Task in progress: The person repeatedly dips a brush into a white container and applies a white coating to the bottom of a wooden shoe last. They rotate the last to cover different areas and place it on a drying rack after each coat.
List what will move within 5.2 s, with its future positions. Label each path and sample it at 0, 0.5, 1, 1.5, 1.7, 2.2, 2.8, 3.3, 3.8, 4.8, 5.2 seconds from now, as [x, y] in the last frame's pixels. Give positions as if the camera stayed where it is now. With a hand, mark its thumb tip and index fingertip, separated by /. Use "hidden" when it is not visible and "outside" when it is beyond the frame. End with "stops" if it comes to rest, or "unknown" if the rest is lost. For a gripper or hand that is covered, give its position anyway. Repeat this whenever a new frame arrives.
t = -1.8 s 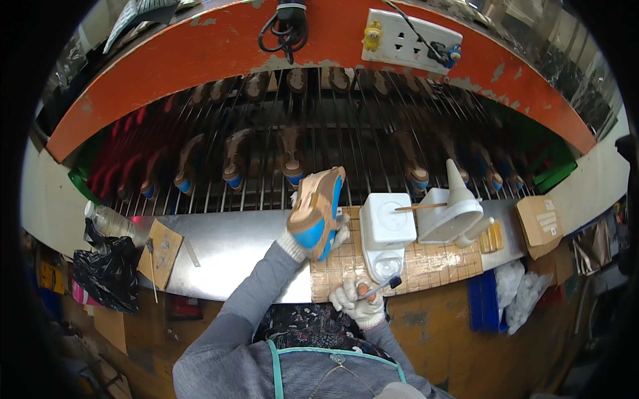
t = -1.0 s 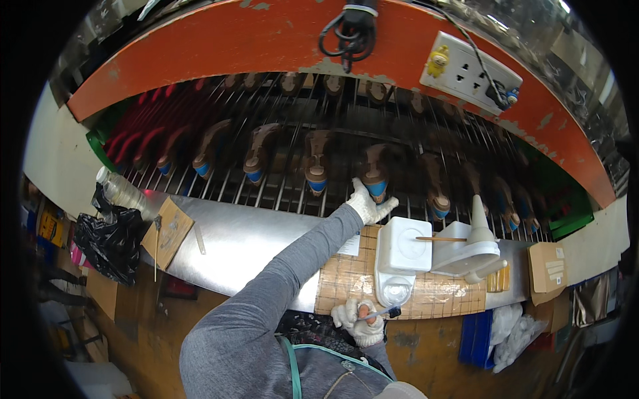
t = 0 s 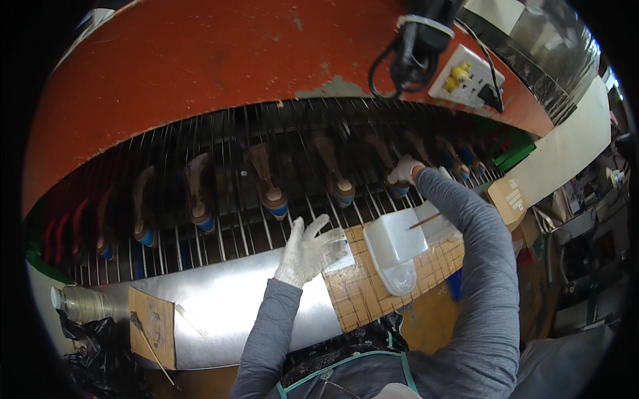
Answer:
white toothbrush-style brush with dark bristles: [409, 198] [393, 205] [377, 213] [372, 259] [387, 260] [419, 284] [408, 276] [410, 279] [390, 286] [380, 282] [385, 278]
tan sandal on blue last: [387, 168] [390, 165] [331, 256] [344, 331] [358, 332] [344, 337] [301, 333] [317, 320] [361, 302] [351, 307] [352, 302]
left hand: [296, 217]/[327, 217] [299, 217]/[329, 217] [317, 294]/[323, 242] [308, 293]/[342, 287] [324, 295]/[357, 289] [327, 358]/[348, 315] [251, 373]/[205, 307] [282, 309]/[270, 263] [344, 298]/[316, 248] [333, 304]/[308, 255] [331, 305]/[298, 246]
right hand: [387, 183]/[396, 173] [386, 167]/[402, 150] [371, 284]/[382, 232] [368, 296]/[355, 288] [378, 312]/[371, 290] [416, 301]/[411, 291] [422, 281]/[422, 281] [422, 285]/[419, 287] [407, 296]/[407, 288] [404, 285]/[406, 276] [408, 286]/[411, 278]

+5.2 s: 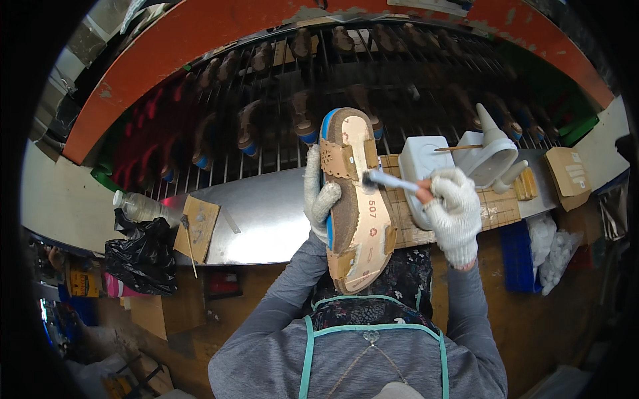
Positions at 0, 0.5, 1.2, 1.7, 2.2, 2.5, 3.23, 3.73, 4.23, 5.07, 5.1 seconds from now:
white toothbrush-style brush with dark bristles: [391, 182] [378, 193] [379, 203] [384, 223] [399, 193] [389, 234] [386, 214] [390, 232] [386, 258] [373, 270] [377, 267]
tan sandal on blue last: [355, 199] [348, 203] [349, 197] [354, 187] [357, 192] [350, 198] [354, 197] [357, 190] [355, 190] [350, 204] [350, 205]
left hand: [329, 190]/[317, 146] [332, 194]/[304, 154] [340, 188]/[311, 152] [356, 183]/[339, 165] [364, 184]/[343, 164] [364, 194]/[339, 168] [368, 194]/[346, 168] [364, 181]/[343, 156] [362, 182]/[338, 155] [354, 185]/[348, 154] [352, 181]/[349, 155]
right hand: [416, 196]/[421, 190] [403, 211]/[408, 203] [402, 212]/[407, 204] [402, 232]/[409, 221] [417, 215]/[423, 207] [406, 248]/[409, 245] [407, 229]/[413, 224] [409, 245]/[414, 244] [405, 256]/[415, 251] [400, 268]/[407, 262] [403, 265]/[411, 257]

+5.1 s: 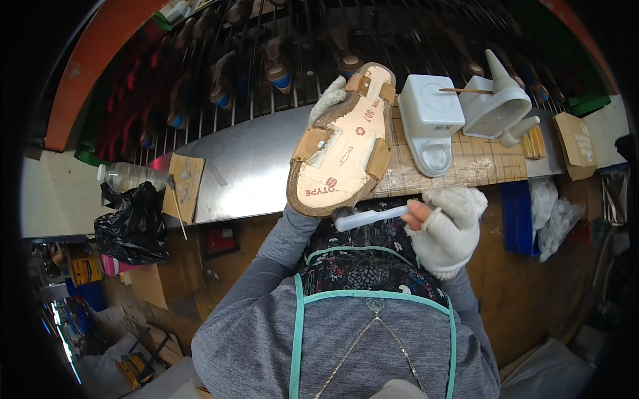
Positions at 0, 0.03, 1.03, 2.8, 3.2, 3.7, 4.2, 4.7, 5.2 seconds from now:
white toothbrush-style brush with dark bristles: [371, 216] [377, 213] [363, 165] [413, 83] [432, 117] [448, 161] [450, 165] [415, 143] [380, 129]
tan sandal on blue last: [344, 142] [345, 142] [339, 124] [353, 163] [341, 178] [313, 166] [310, 160] [371, 150] [358, 161]
left hand: [348, 119]/[341, 88] [346, 115]/[342, 89] [344, 112]/[319, 85] [362, 146]/[351, 118] [360, 167]/[353, 129] [281, 148]/[304, 124] [269, 137]/[303, 118] [337, 125]/[368, 114] [344, 150]/[350, 132]
right hand: [402, 215]/[411, 208] [405, 211]/[415, 203] [394, 187]/[399, 176] [398, 117]/[399, 89] [414, 138]/[412, 111] [462, 180]/[465, 175] [467, 175]/[466, 176] [438, 165]/[444, 152] [408, 156]/[412, 143]

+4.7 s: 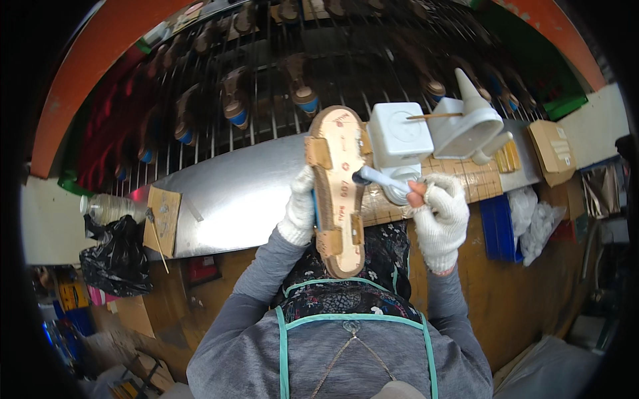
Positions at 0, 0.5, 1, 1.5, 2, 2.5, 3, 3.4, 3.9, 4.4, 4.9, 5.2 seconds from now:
white toothbrush-style brush with dark bristles: [382, 180] [348, 168] [351, 181] [355, 165] [350, 172] [356, 163] [351, 189] [345, 206] [355, 176] [333, 226] [327, 238] [338, 240]
tan sandal on blue last: [339, 190] [328, 200] [328, 198] [334, 192] [328, 192] [333, 185] [326, 181] [318, 174] [319, 173] [273, 171] [276, 169] [291, 170]
left hand: [303, 169]/[336, 151] [311, 194]/[320, 169] [301, 178]/[328, 161] [298, 159]/[329, 150] [295, 157]/[329, 151] [300, 150]/[333, 147] [293, 144]/[324, 134] [281, 139]/[313, 127] [279, 132]/[316, 119] [235, 151]/[261, 130] [235, 143]/[263, 124] [239, 134]/[277, 121]
right hand: [407, 200]/[412, 187] [376, 193]/[380, 180] [377, 188]/[381, 179] [381, 185]/[385, 177] [379, 185]/[383, 171] [384, 182]/[389, 176] [381, 204]/[387, 198] [375, 215]/[382, 213] [378, 189]/[386, 183] [358, 239]/[364, 230] [360, 243]/[366, 239] [363, 238]/[373, 234]

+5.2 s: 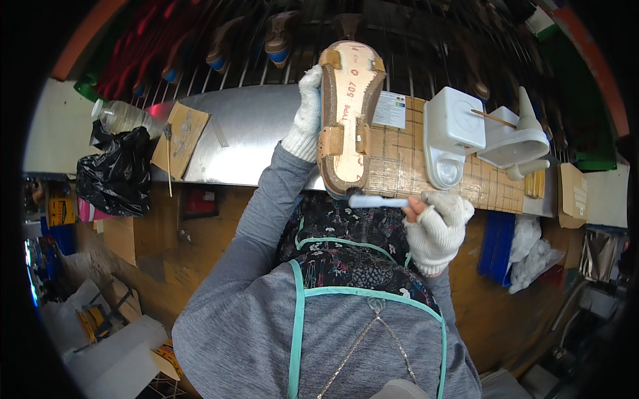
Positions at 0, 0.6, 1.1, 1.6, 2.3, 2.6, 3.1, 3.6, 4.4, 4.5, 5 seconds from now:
white toothbrush-style brush with dark bristles: [378, 201] [384, 196] [384, 214] [390, 205] [398, 133] [401, 118] [422, 181] [430, 181] [471, 115] [473, 49] [476, 52]
tan sandal on blue last: [348, 118] [373, 129] [384, 142] [379, 138] [373, 148] [374, 146] [360, 129] [390, 71] [405, 52] stops
tan sandal on blue last: [476, 72] [476, 72] [476, 72] [476, 72] [476, 72] [476, 72] [476, 72] [476, 72] [476, 72] [476, 72] [463, 73]
left hand: [309, 63]/[346, 66] [337, 74]/[372, 78] [352, 82]/[394, 93] [345, 80]/[381, 83] [356, 107]/[378, 112] [351, 117]/[372, 113] [332, 93]/[367, 100] [373, 64]/[402, 82] [362, 65]/[393, 76] [363, 65]/[393, 77] [376, 69]/[407, 84]
right hand: [402, 208]/[416, 206] [410, 204]/[419, 200] [405, 213]/[414, 203] [415, 215]/[424, 209] [417, 158]/[425, 154] [423, 146]/[428, 140] [421, 186]/[419, 185] [428, 191]/[406, 192] [473, 140]/[459, 148] [486, 79]/[476, 95] [452, 93]/[479, 87]

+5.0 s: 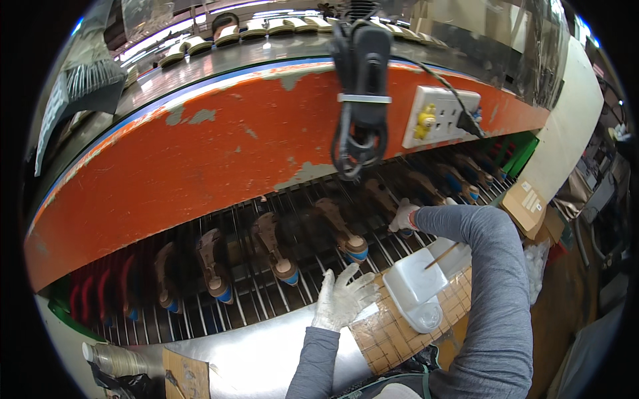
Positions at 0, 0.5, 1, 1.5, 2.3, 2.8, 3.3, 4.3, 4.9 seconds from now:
white toothbrush-style brush with dark bristles: [409, 227] [414, 232] [420, 237] [444, 310] [436, 313] [434, 314] [399, 329] [405, 342] [401, 345]
tan sandal on blue last: [387, 204] [391, 207] [374, 310] [328, 395] [307, 396] [381, 357] [384, 357] [379, 358] [371, 353]
left hand: [326, 269]/[357, 266] [328, 268]/[360, 265] [345, 342]/[377, 300] outside/[291, 373] [328, 387]/[285, 369] [365, 343]/[342, 323] [364, 358]/[333, 321] [354, 360]/[324, 319] [349, 351]/[310, 320]
right hand: [390, 232]/[406, 207] [391, 210]/[406, 190] [424, 294]/[411, 269] [461, 315]/[463, 314] [455, 313]/[455, 314] [458, 316]/[462, 311] [420, 338]/[422, 329] [431, 334]/[428, 325] [424, 351]/[426, 343]

